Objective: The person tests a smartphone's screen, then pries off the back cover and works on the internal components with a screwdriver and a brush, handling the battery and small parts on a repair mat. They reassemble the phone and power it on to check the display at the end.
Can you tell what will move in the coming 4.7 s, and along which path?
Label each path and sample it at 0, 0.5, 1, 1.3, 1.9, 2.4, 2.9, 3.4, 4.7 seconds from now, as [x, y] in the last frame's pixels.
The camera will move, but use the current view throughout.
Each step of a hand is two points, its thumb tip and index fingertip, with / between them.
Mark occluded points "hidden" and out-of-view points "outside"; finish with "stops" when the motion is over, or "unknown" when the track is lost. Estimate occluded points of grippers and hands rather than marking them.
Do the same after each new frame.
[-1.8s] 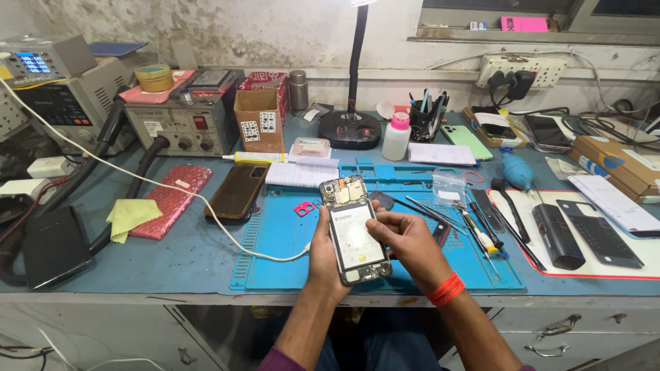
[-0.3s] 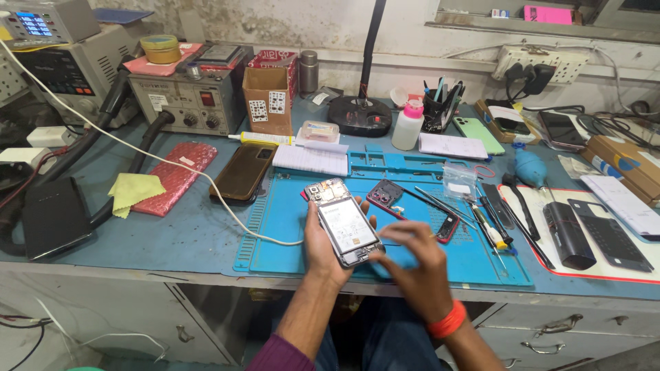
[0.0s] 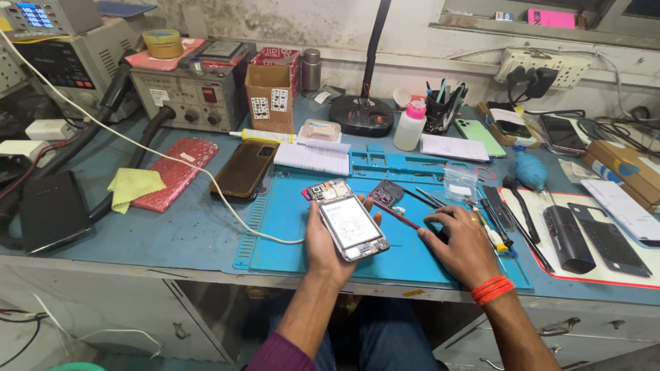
opened smartphone with exposed white battery: [348, 220] [354, 218] [356, 218] [357, 218] [364, 226] [374, 231] [381, 239] stops
silver metal tweezers: [433, 199] [433, 199] [433, 199] [433, 199] [444, 202] [448, 183] [510, 192] [517, 262] [503, 271]
left hand: [311, 206]/[349, 192] [315, 200]/[357, 197] [317, 201]/[362, 196] [317, 201]/[361, 197] [327, 210]/[376, 210] [330, 215]/[378, 212] [336, 220]/[381, 222] [335, 220]/[378, 221] [332, 218]/[374, 215]
right hand: [422, 233]/[429, 221] [424, 234]/[433, 232] [424, 235]/[433, 231] [424, 234]/[432, 229] [460, 217]/[463, 209] [462, 206]/[469, 205] [466, 229]/[471, 206] [447, 288]/[443, 277] [432, 291]/[437, 283]

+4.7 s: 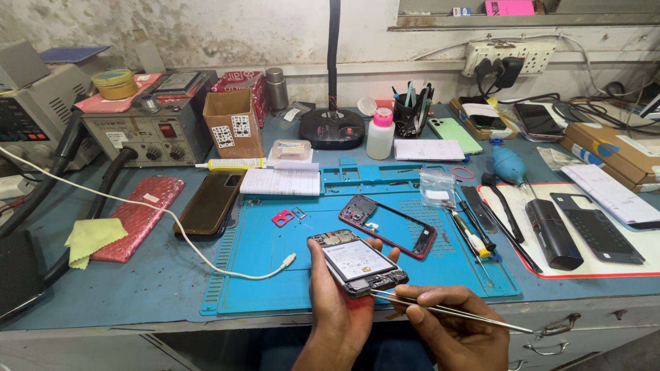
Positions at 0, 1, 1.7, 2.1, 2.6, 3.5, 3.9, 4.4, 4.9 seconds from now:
opened smartphone with exposed white battery: [357, 262] [359, 262] [356, 262] [355, 260] [350, 260] [340, 255] [339, 255] [333, 255] [321, 253]
silver metal tweezers: [452, 311] [445, 303] [436, 313] [429, 318] [374, 345] [391, 341] [399, 340] [399, 335] [388, 328]
left hand: [305, 244]/[350, 234] [308, 240]/[359, 232] [306, 239]/[360, 231] [304, 239]/[352, 228] [303, 239]/[344, 230] [291, 236]/[337, 224] [290, 236]/[331, 226] [285, 240]/[323, 229] [273, 238]/[313, 227]
right hand: [416, 309]/[421, 299] [417, 304]/[424, 298] [405, 313]/[413, 310] [396, 320]/[407, 318] outside outside outside/[432, 361] [417, 368]/[428, 358] [407, 367]/[418, 357]

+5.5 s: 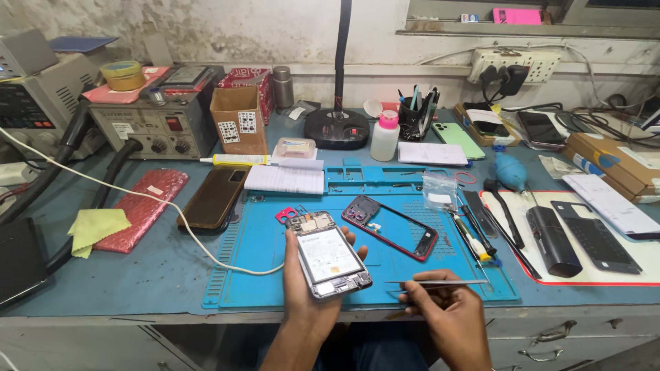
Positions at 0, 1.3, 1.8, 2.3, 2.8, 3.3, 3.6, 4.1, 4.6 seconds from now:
silver metal tweezers: [441, 282] [448, 249] stops
black cleaning brush: [506, 212] [500, 191] [444, 125] [392, 113] [394, 112] [400, 110] [394, 113] [414, 123] [421, 284]
left hand: [284, 235]/[326, 224] [300, 228]/[346, 223] [304, 237]/[346, 228] [303, 237]/[343, 224] [303, 240]/[349, 232] [301, 237]/[347, 228] [298, 236]/[343, 229] [294, 229]/[337, 221] [302, 234]/[338, 230]
right hand: [412, 285]/[414, 280] [500, 204]/[507, 195] [441, 134]/[437, 124] [400, 115]/[402, 115] [400, 118]/[391, 115] [408, 120]/[398, 114] [402, 122]/[390, 115] [413, 127]/[410, 120] [405, 291]/[415, 277]

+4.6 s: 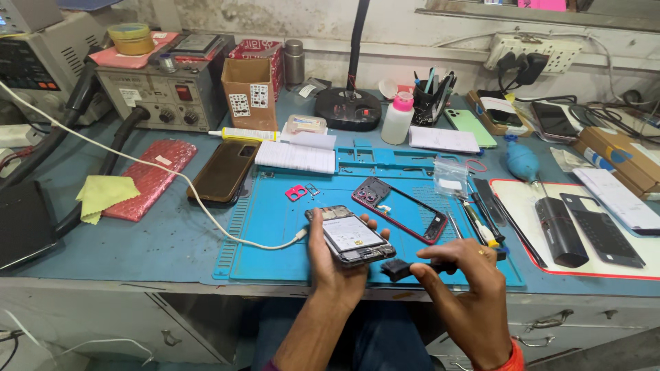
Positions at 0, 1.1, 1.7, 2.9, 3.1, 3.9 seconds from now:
opened smartphone with exposed white battery: [349, 235] [332, 232] [328, 233] [334, 230] [351, 231] [343, 230]
black cleaning brush: [438, 264] [428, 242] [430, 237] [427, 240] [403, 255] [465, 241]
left hand: [311, 212]/[346, 211] [297, 219]/[331, 210] [296, 219]/[330, 209] [301, 215]/[334, 207] [320, 211]/[363, 209] [310, 213]/[342, 207]
right hand: [413, 272]/[424, 259] [388, 251]/[401, 249] [394, 246]/[405, 245] [390, 246]/[403, 247] [392, 257]/[405, 255] [432, 241]/[442, 239]

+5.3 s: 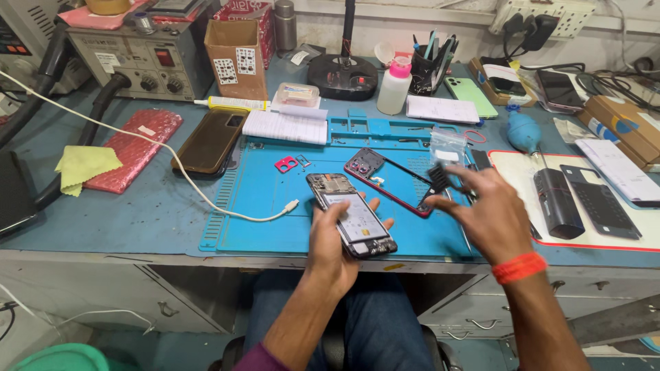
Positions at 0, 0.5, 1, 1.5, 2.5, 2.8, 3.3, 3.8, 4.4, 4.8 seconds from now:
opened smartphone with exposed white battery: [351, 214] [368, 218] [367, 222] stops
red and black phone frame: [391, 181] [403, 171] [398, 149] [350, 151] [377, 143] [334, 136] [349, 142] [337, 143] [347, 146] [317, 120]
black cleaning brush: [459, 189] [437, 192] [472, 203] [453, 212] [360, 219] [345, 224] [363, 208] [354, 230] [363, 246] [435, 182]
left hand: [344, 204]/[344, 190] [370, 213]/[347, 177] [364, 201]/[326, 173] [384, 208]/[387, 152] [311, 233]/[338, 131] [286, 220]/[354, 155] [297, 217]/[319, 138] [299, 201]/[366, 164] [308, 204]/[318, 128] [302, 179]/[294, 128]
right hand: [432, 201]/[449, 177] [427, 194]/[437, 189] [459, 186]/[447, 196] [424, 202]/[416, 208] [370, 227]/[373, 215] [367, 219]/[376, 224] [365, 223]/[372, 224] [373, 220]/[377, 225] [369, 232]/[370, 226] [441, 199]/[438, 176]

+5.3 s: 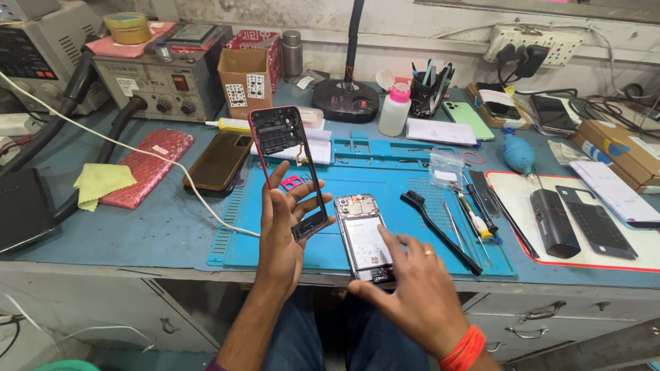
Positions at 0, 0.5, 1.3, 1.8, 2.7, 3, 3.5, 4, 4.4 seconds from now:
opened smartphone with exposed white battery: [366, 239] [364, 239] [366, 233] [366, 233] [376, 237] [378, 228] [366, 225] stops
red and black phone frame: [289, 173] [295, 185] [382, 200] [410, 194] [381, 236] [379, 230] [364, 228] stops
left hand: [271, 191]/[287, 164] [271, 196]/[295, 173] [359, 212]/[384, 197] [341, 203]/[331, 170] [345, 222]/[339, 179] [347, 258]/[354, 203] [341, 253]/[354, 206] [342, 252]/[357, 213] [346, 256]/[357, 230]
right hand: [355, 284]/[384, 222] [360, 284]/[385, 224] [437, 245]/[419, 255] [431, 250]/[427, 251] [409, 272]/[408, 239] [414, 261]/[401, 227] [365, 239]/[363, 223] [366, 238]/[370, 239] [372, 238]/[377, 239]

